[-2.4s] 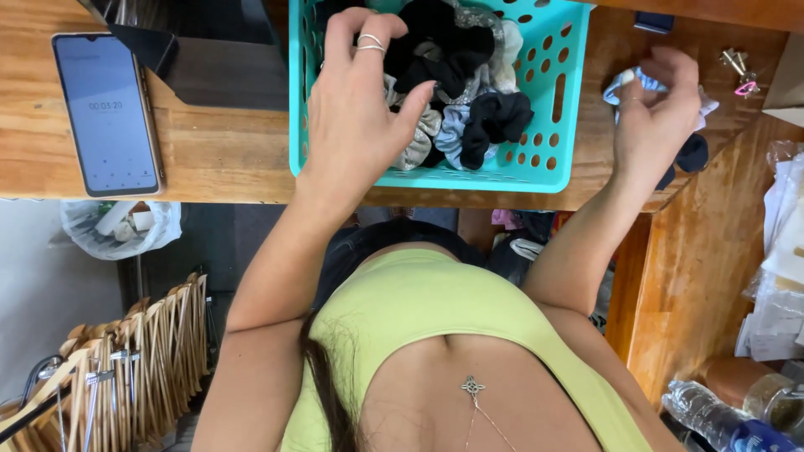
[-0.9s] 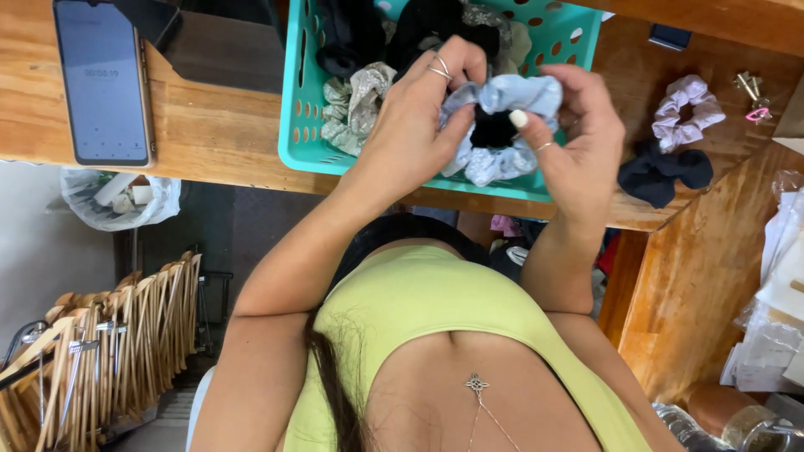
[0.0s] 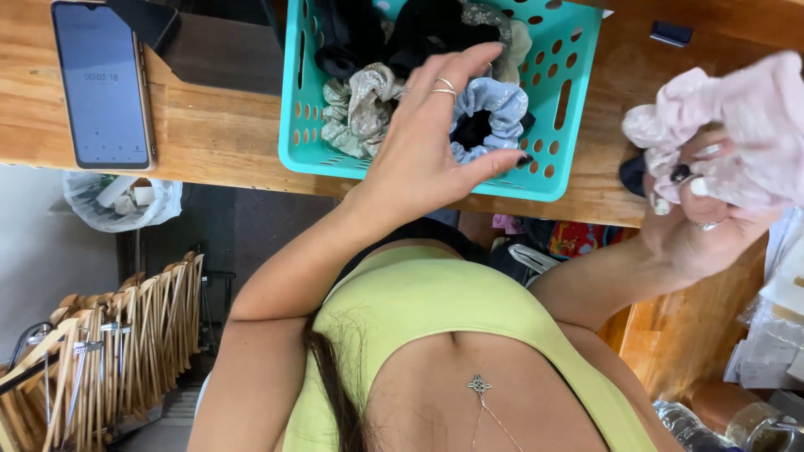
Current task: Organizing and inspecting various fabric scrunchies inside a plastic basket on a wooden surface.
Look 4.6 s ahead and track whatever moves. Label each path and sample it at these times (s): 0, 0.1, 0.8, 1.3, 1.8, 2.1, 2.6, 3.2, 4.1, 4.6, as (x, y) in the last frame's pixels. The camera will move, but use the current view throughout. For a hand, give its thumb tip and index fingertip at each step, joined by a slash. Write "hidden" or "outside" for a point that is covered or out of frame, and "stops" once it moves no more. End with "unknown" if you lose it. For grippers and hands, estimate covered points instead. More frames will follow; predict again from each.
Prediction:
pale pink scrunchie: (722, 132) (668, 99) (542, 133) (428, 80) (427, 75) (430, 73) (410, 64) stops
black fabric scrunchie: (636, 173) (636, 173) (636, 173) (636, 173) (674, 157) (656, 141) (552, 144) (548, 77) stops
cream white scrunchie: hidden hidden hidden hidden hidden hidden hidden hidden (552, 152) (490, 109)
left hand: (518, 157)/(498, 52) (535, 173)/(525, 64) (509, 149)/(520, 80) (381, 51)/outside (434, 67)/(437, 36) (439, 67)/(447, 51) (509, 135)/(518, 91) (481, 120)/(476, 45) (527, 164)/(517, 71) (451, 94)/(448, 82)
right hand: (674, 173)/(759, 129) (634, 166)/(664, 136) (591, 120)/(597, 106) (658, 142)/(683, 138) (658, 152)/(663, 156) (654, 153)/(669, 136) (625, 157)/(599, 132) (642, 53)/(638, 29) (584, 165)/(602, 124) (501, 148)/(540, 96)

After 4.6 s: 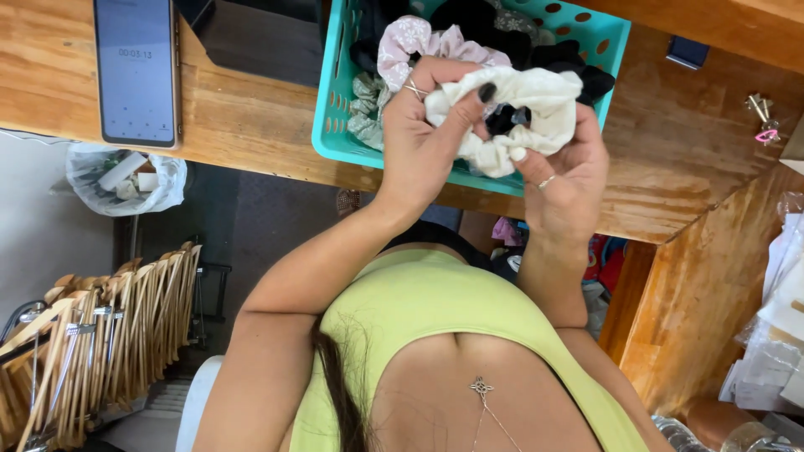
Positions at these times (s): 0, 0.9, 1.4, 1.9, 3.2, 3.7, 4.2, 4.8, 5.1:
light blue patterned scrunchie: (515, 121) (515, 121) (515, 121) (515, 121) (513, 119) (507, 118) (549, 126) (717, 144) (660, 111)
pale pink scrunchie: (433, 53) (433, 53) (433, 53) (446, 61) (694, 114) (654, 101) stops
black fabric scrunchie: (572, 73) (555, 87) (552, 106) (739, 84) hidden (624, 152) stops
cream white scrunchie: (505, 116) (419, 102) (370, 102) (370, 102) (370, 102) (370, 102) (370, 102) (406, 98) (431, 96)
left hand: (479, 94)/(476, 82) (459, 76)/(459, 43) (505, 99)/(511, 40) (482, 106)/(460, 82) (501, 122)/(507, 93) (472, 145)/(467, 141) (541, 109)/(540, 108) (462, 90)/(470, 58) (432, 137)/(418, 66)
right hand: (518, 152)/(557, 105) (542, 126)/(563, 108) (625, 115)/(615, 113) (768, 138)/(790, 120) (723, 132)/(756, 129) (636, 116)/(647, 107) (556, 150)/(598, 91) (772, 151)/(797, 147) (695, 113)/(700, 108)

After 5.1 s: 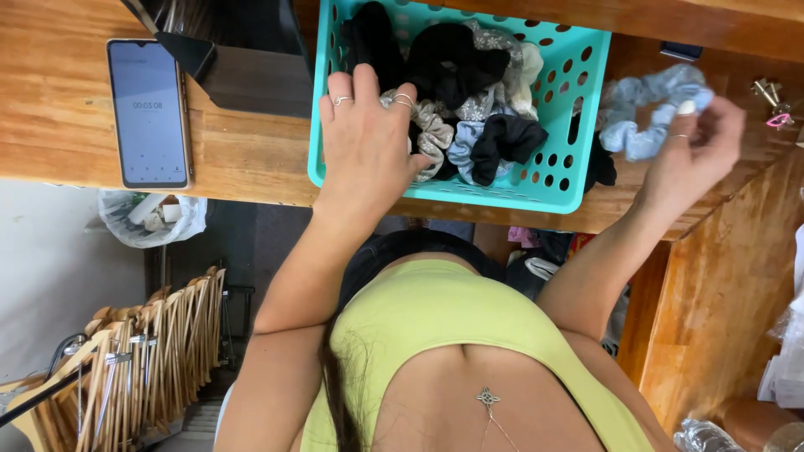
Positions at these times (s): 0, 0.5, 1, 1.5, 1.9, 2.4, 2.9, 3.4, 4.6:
light blue patterned scrunchie: (653, 110) (638, 64) hidden hidden hidden hidden hidden hidden hidden
cream white scrunchie: (413, 125) (464, 119) (505, 111) (508, 126) (696, 118) (637, 91) stops
beige patterned scrunchie: (430, 136) hidden hidden hidden (436, 151) (448, 120) (495, 133) (514, 140) (680, 136)
large black scrunchie: (455, 63) (455, 63) (455, 63) (455, 63) (455, 63) (455, 63) (455, 63) (455, 63) (488, 120)
left hand: (427, 156)/(405, 93) (456, 141)/(472, 117) (470, 140)/(437, 57) (490, 137)/(478, 60) (437, 152)/(429, 141) (427, 135)/(429, 132) (474, 133)/(478, 102) (482, 128)/(493, 110) (472, 122)/(442, 125)
right hand: (690, 109)/(695, 104) (572, 158)/(616, 99) (535, 139)/(550, 118) (526, 162)/(568, 97) (700, 125)/(759, 111) (660, 126)/(696, 111) (546, 139)/(562, 115) (513, 164)/(540, 104) (563, 164)/(636, 87)

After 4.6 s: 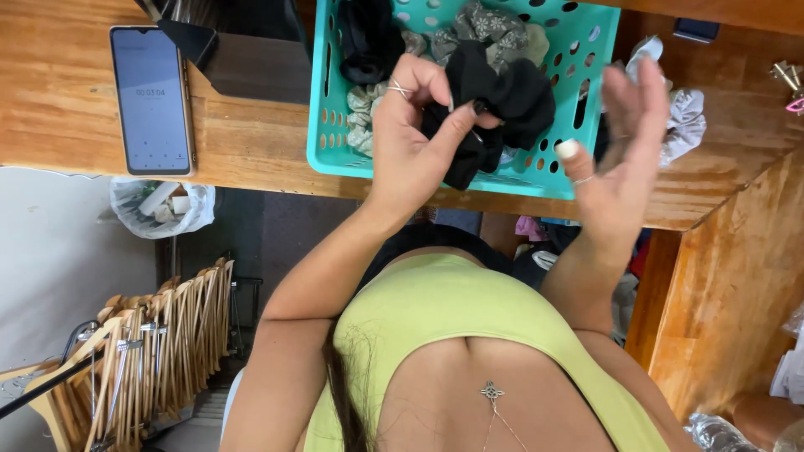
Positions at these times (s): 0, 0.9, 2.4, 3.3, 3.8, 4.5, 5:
large black scrunchie: (490, 100) (546, 158) (683, 109) stops
black satin scrunchie: hidden hidden (593, 113) (545, 132) (529, 135) (670, 52) (670, 52)
gray patterned scrunchie: (490, 30) (490, 30) (490, 30) (490, 30) (490, 30) (490, 30) (535, 97)
left hand: (474, 104)/(443, 106) (477, 132)/(478, 104) (547, 146)/(526, 73) (507, 155)/(512, 124) (507, 169)/(511, 96) (468, 126)/(472, 120) (503, 85)/(497, 89)
right hand: (569, 149)/(647, 66) (608, 154)/(635, 145) (598, 118)/(604, 105) (581, 103)/(583, 92) (544, 128)/(544, 113) (620, 84)/(638, 72) (548, 99)/(571, 72)

